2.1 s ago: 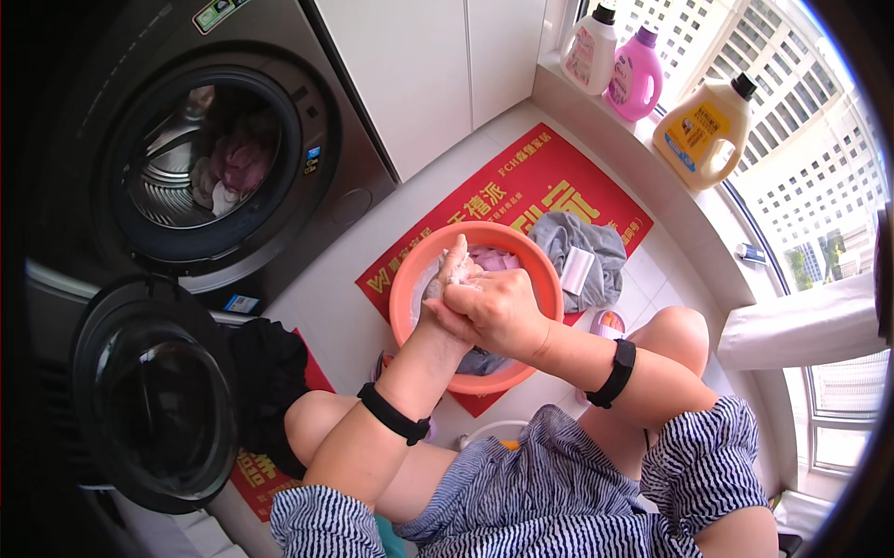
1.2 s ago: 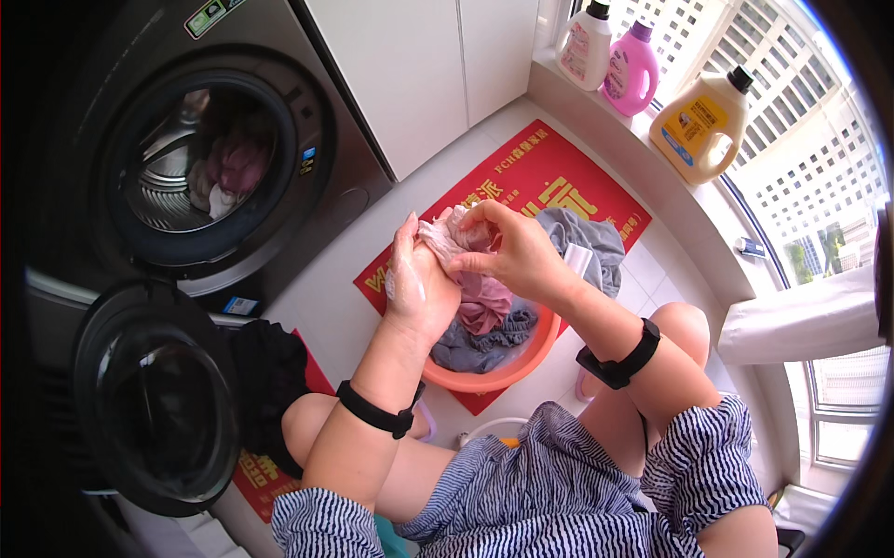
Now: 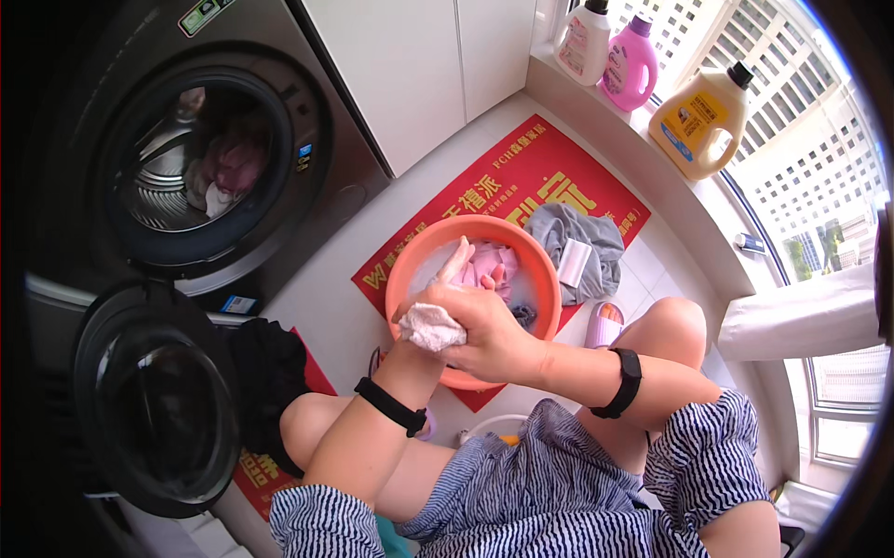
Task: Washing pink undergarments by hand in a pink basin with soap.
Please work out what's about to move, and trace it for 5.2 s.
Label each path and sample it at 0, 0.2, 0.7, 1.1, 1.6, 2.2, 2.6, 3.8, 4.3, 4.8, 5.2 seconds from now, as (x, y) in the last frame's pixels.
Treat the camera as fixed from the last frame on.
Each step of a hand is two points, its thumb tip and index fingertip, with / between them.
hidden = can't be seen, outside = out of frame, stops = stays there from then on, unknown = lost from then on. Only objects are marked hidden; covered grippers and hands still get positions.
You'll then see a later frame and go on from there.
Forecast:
pink undergarment: (472, 279) (453, 280) (466, 270) (465, 270) (468, 252) (500, 190) (448, 263) (451, 267) (463, 260) (444, 257) (446, 246)
left hand: (451, 249)/(473, 241) (473, 251)/(490, 240) (453, 238)/(481, 232) (442, 232)/(474, 227) (442, 232)/(450, 203) (472, 253)/(482, 237) (431, 234)/(464, 219) (415, 222)/(454, 224) (433, 230)/(450, 229) (430, 236)/(457, 243) (442, 234)/(446, 207)
right hand: (420, 329)/(417, 300) (439, 298)/(438, 284) (449, 256)/(456, 249) (450, 238)/(455, 226) (468, 258)/(465, 235) (542, 145)/(531, 129) (441, 329)/(425, 289) (481, 285)/(449, 217) (471, 239)/(463, 218) (422, 305)/(444, 288) (447, 239)/(458, 206)

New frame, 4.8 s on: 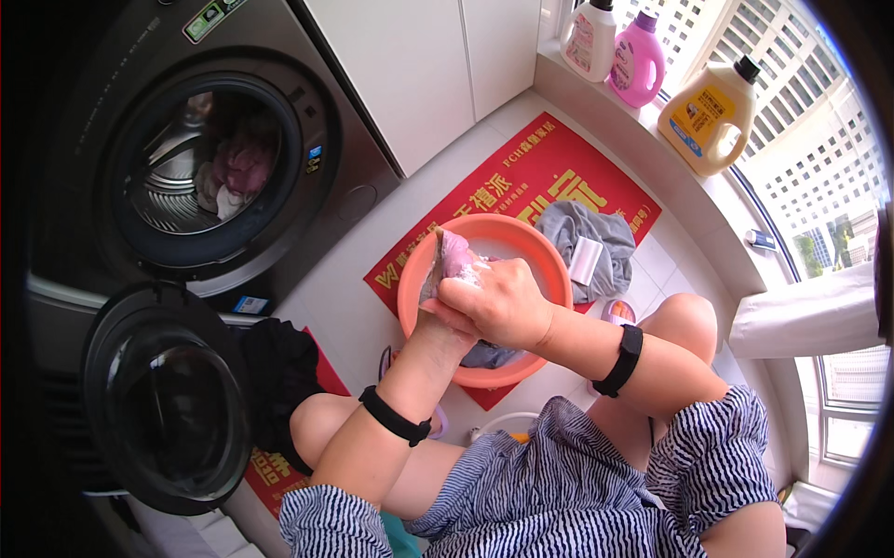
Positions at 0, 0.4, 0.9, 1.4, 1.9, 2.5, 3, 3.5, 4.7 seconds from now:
pink undergarment: (457, 261) (458, 250) (479, 260) (485, 260) (480, 283) (498, 319) (459, 299) (464, 297) (457, 292)
left hand: (443, 240)/(470, 247) (453, 239)/(458, 212) (491, 292)/(481, 212) (441, 268)/(457, 237) (449, 297)/(430, 271) (483, 324)/(474, 315) (456, 287)/(461, 282) (446, 288)/(460, 281) (436, 292)/(451, 288)
right hand: (435, 308)/(456, 291) (459, 243)/(471, 210) (461, 321)/(447, 284) (496, 279)/(489, 256) (515, 269)/(505, 235) (507, 302)/(505, 295) (483, 328)/(463, 306) (480, 307)/(473, 293) (469, 315)/(460, 290)

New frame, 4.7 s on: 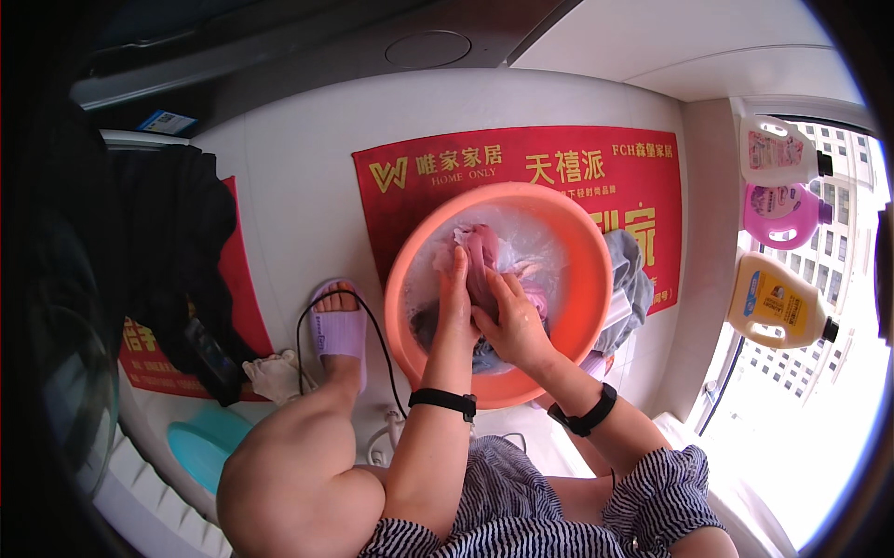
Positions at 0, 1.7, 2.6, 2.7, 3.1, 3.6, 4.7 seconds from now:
pink undergarment: (482, 265) (519, 277) (510, 259) (511, 256) (506, 273) (506, 292) (481, 265)
left hand: (457, 249)/(468, 241) (488, 269)/(482, 277) (511, 269)/(475, 231) (499, 285)/(485, 239) (493, 281)/(461, 262) (489, 255)/(504, 243) (466, 294)/(452, 260)
right hand: (482, 310)/(490, 270) (516, 303)/(523, 263) (539, 282)/(555, 243) (521, 287)/(529, 250) (525, 271)/(526, 260) (488, 337)/(500, 299) (481, 299)/(487, 264)

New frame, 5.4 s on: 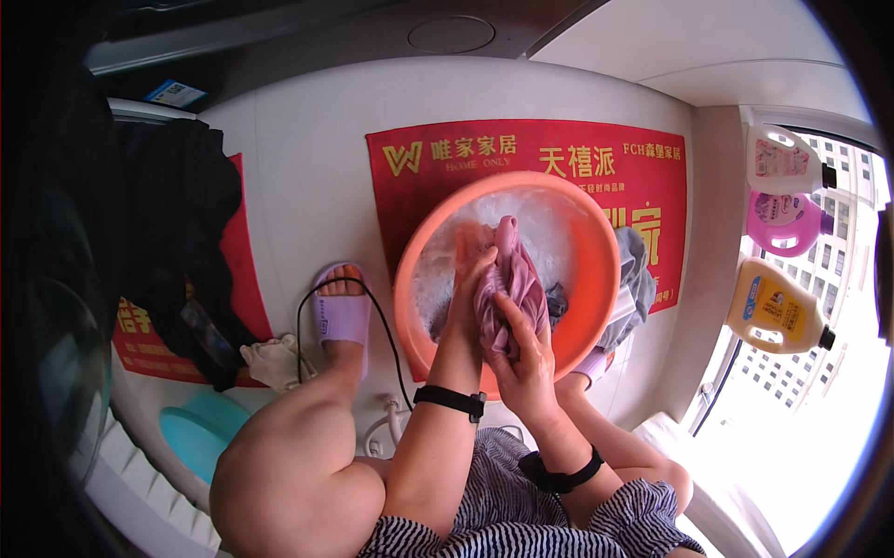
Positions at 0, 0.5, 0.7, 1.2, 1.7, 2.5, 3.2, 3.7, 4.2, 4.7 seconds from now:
pink undergarment: (511, 286) (518, 288) (526, 284) (511, 273) (527, 265) (490, 243) (507, 287) (519, 296) (558, 270) (523, 254)
left hand: (490, 248)/(488, 224) (500, 266)/(520, 257) (525, 256)/(526, 252) (472, 240)/(500, 231) (474, 243)/(459, 219) (478, 258)/(461, 242) (502, 256)/(513, 263) (485, 246)/(497, 248) (494, 237)/(461, 228) (504, 283)/(496, 243)
right hand: (492, 344)/(505, 298) (495, 334)/(513, 316) (512, 307)/(531, 298) (543, 277)/(562, 262) (603, 293)/(604, 276) (517, 259)/(511, 246) (495, 342)/(504, 317) (534, 273)/(530, 280) (613, 261)/(606, 259) (521, 297)/(523, 246)

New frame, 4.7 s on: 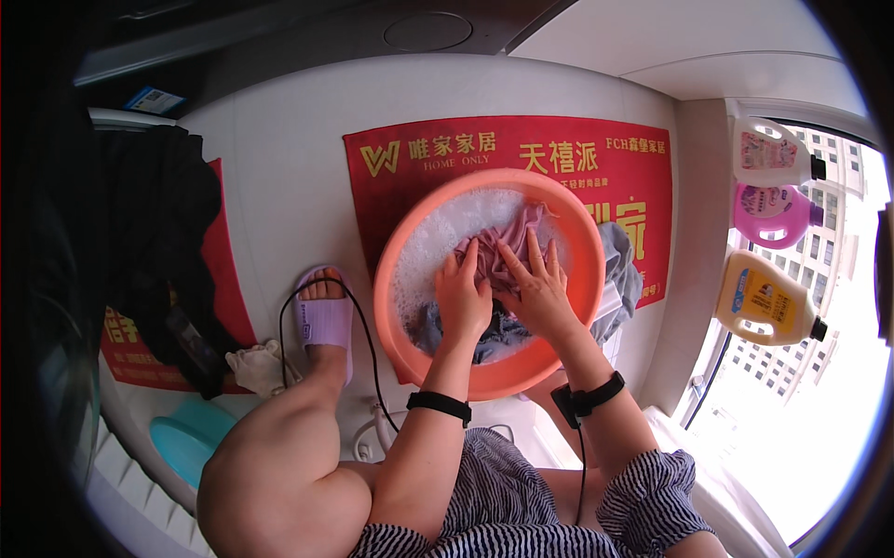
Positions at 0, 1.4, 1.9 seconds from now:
pink undergarment: (504, 252) (622, 356) (742, 414)
left hand: (487, 282)/(477, 242) (543, 328)/(532, 256) (632, 358)/(635, 331)
right hand: (504, 296)/(504, 244) (664, 419)/(691, 391) (816, 460)/(831, 426)

